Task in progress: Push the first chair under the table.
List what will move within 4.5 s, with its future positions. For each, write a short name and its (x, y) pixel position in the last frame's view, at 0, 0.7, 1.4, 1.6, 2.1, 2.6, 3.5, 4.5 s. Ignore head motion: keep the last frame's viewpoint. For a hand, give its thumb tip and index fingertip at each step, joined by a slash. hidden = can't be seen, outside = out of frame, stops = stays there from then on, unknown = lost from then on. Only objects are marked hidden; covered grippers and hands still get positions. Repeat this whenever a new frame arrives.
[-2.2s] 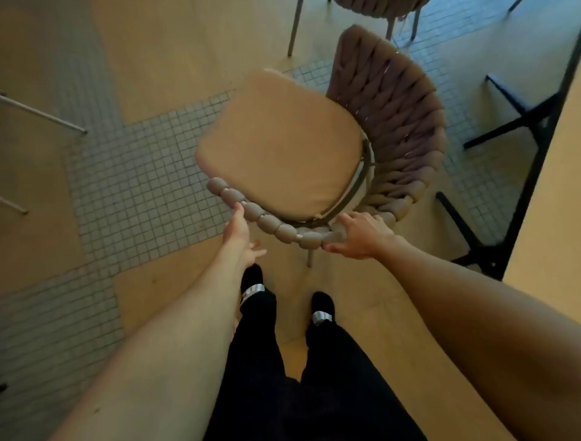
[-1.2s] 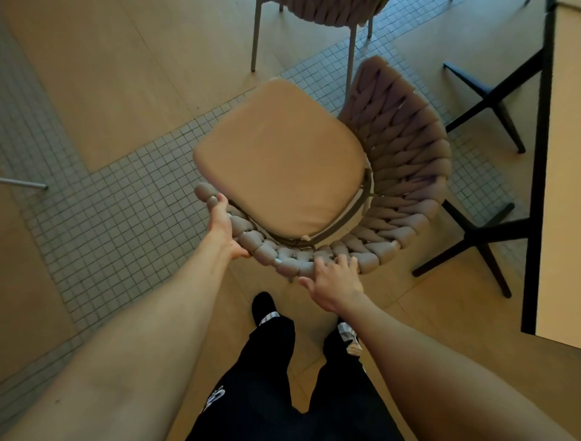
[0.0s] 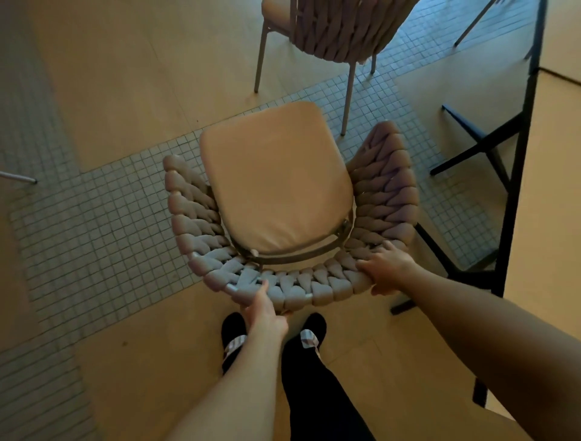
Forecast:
woven-back chair with beige cushion: (289, 205) (285, 207) (281, 193) stops
left hand: (272, 277)/(258, 285) (255, 281)/(234, 281) (181, 219)/(154, 201) (212, 237)/(181, 228) (270, 275)/(242, 282) (268, 282)/(245, 286) (184, 210)/(167, 194) (128, 194)/(127, 161)
right hand: (369, 292)/(357, 265) (356, 287)/(358, 264) (242, 295)/(264, 282) (272, 310)/(283, 286) (357, 284)/(358, 253) (353, 282)/(359, 253) (228, 293)/(260, 286) (152, 231)/(198, 220)

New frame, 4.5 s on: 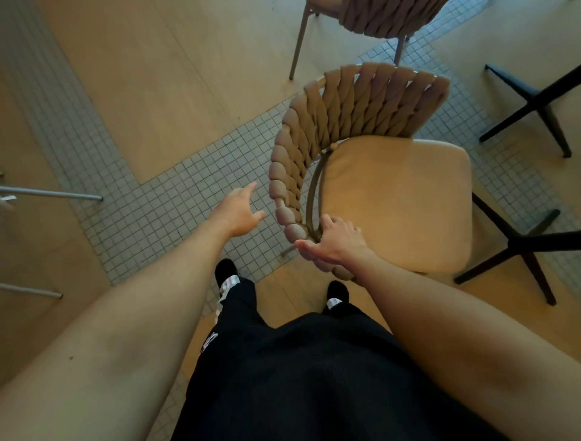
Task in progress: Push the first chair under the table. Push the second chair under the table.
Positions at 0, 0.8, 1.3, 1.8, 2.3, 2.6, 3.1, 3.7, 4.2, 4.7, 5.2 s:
woven-back chair with beige cushion: (368, 182) (370, 183) (370, 183) (362, 186) (365, 190) (381, 189) (427, 194) (447, 201) (447, 200) (467, 196) (467, 196)
left hand: (265, 209)/(253, 178) (229, 155)/(243, 126) (261, 130)/(291, 106) (268, 124)/(307, 124) (285, 123)/(297, 131) (309, 118)/(317, 124) (368, 117)/(376, 126) (395, 124)/(402, 131) (392, 123)/(412, 123) (376, 73)/(396, 64) outside
right hand: (296, 241)/(321, 224) (252, 190)/(289, 198) (264, 168)/(297, 188) (262, 161)/(290, 181) (271, 173)/(287, 190) (293, 167)/(307, 183) (351, 165)/(363, 181) (379, 169)/(389, 187) (374, 164)/(388, 181) (379, 115)/(401, 129) (402, 27)/(428, 32)

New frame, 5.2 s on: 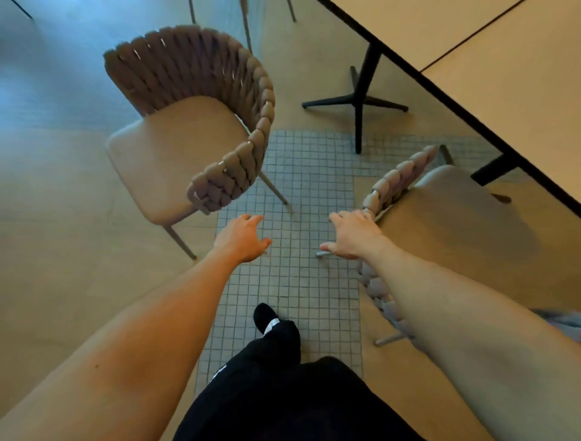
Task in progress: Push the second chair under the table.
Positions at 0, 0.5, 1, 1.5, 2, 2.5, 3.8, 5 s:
woven-back chair with beige cushion: (195, 132) (196, 124) (198, 119) (200, 123) (193, 124) (192, 125) (191, 131) (190, 130)
left hand: (271, 237)/(260, 212) (217, 176)/(205, 185) (197, 149)/(202, 171) (212, 164)/(214, 182) (190, 171)/(187, 186) (122, 166)/(110, 180) (236, 146)/(226, 141) (128, 161)/(143, 161)
right hand: (318, 245)/(331, 219) (262, 181)/(270, 158) (256, 133)/(251, 112) (273, 126)/(258, 115) (252, 137)/(253, 125) (194, 165)/(208, 158) (257, 93)/(239, 88) (200, 169)/(214, 157)

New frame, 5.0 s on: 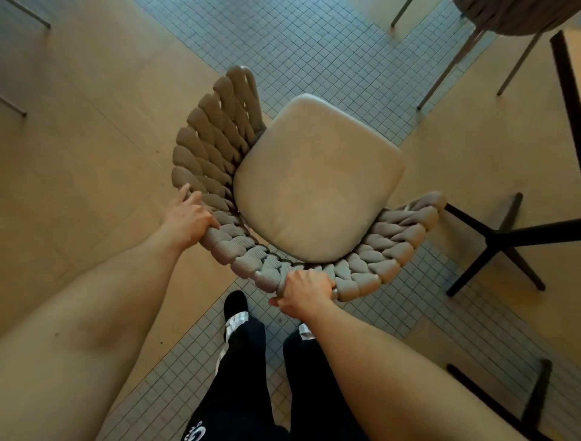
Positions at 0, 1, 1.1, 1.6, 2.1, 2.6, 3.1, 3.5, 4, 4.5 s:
woven-back chair with beige cushion: (300, 191) (297, 192) (296, 193) (296, 192) (295, 199) (285, 201) stops
left hand: (205, 222)/(224, 222) (296, 308)/(300, 283) (317, 311)/(319, 281) (323, 299)/(333, 287) (268, 303)/(281, 299) (209, 277)/(232, 272) (192, 281)/(215, 254) (170, 268)/(181, 229) (114, 241)/(131, 202) (139, 192)/(167, 160)
right hand: (270, 298)/(297, 281) (384, 288)/(373, 261) (398, 277)/(387, 249) (407, 261)/(400, 235) (364, 306)/(376, 283) (296, 324)/(318, 306) (275, 331)/(301, 297) (189, 305)/(233, 270) (138, 275)/(195, 255) (146, 232)/(202, 230)

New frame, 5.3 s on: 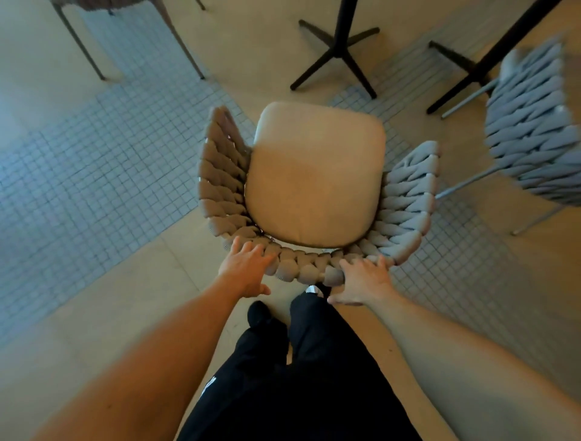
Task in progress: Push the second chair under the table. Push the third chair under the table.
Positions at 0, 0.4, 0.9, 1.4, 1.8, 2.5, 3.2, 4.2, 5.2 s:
woven-back chair with beige cushion: (313, 193) (310, 194) (316, 173) (330, 136) (336, 119) (339, 121) (343, 116) stops
left hand: (271, 289)/(274, 251) (258, 257)/(267, 257) (270, 222)/(281, 219) (296, 157)/(303, 158) (313, 125)/(317, 125) (323, 117)/(323, 107) (278, 90)/(270, 79) (110, 67)/(102, 59) outside
right hand: (327, 299)/(344, 272) (319, 281)/(340, 268) (328, 241)/(345, 232) (350, 172)/(364, 169) (363, 138)/(376, 135) (370, 125)/(382, 122) (327, 89)/(332, 82) (158, 51)/(170, 40) outside

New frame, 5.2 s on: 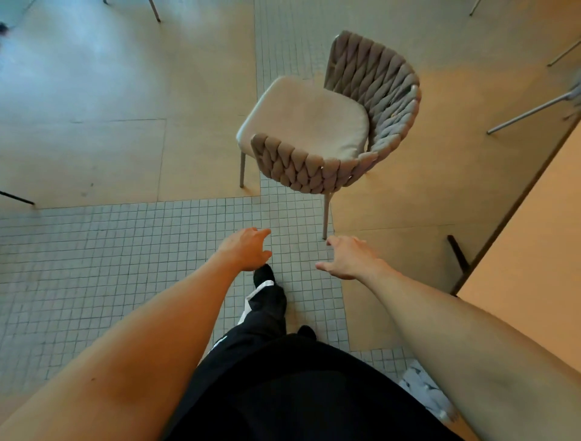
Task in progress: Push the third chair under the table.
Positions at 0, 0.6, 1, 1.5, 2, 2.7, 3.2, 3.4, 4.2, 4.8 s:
woven-back chair with beige cushion: (331, 123) (331, 123) (331, 121) (331, 129) (327, 131) (322, 132) (319, 135) (318, 137) (315, 132) (314, 130)
left hand: (271, 251)/(269, 226) (281, 175)/(281, 155) (307, 163)/(305, 142) (310, 168)/(312, 164) (278, 150)/(283, 150) (262, 147)/(265, 142) (326, 177)/(320, 162) (337, 176)/(332, 161) (281, 151)/(292, 153) (267, 142)/(272, 135)
right hand: (315, 263)/(328, 242) (322, 180)/(336, 170) (352, 161)/(358, 145) (385, 161)/(379, 149) (349, 168)/(354, 161) (318, 172)/(319, 162) (387, 158)/(378, 149) (395, 152)/(383, 138) (349, 172)/(356, 163) (331, 175)/(332, 164)

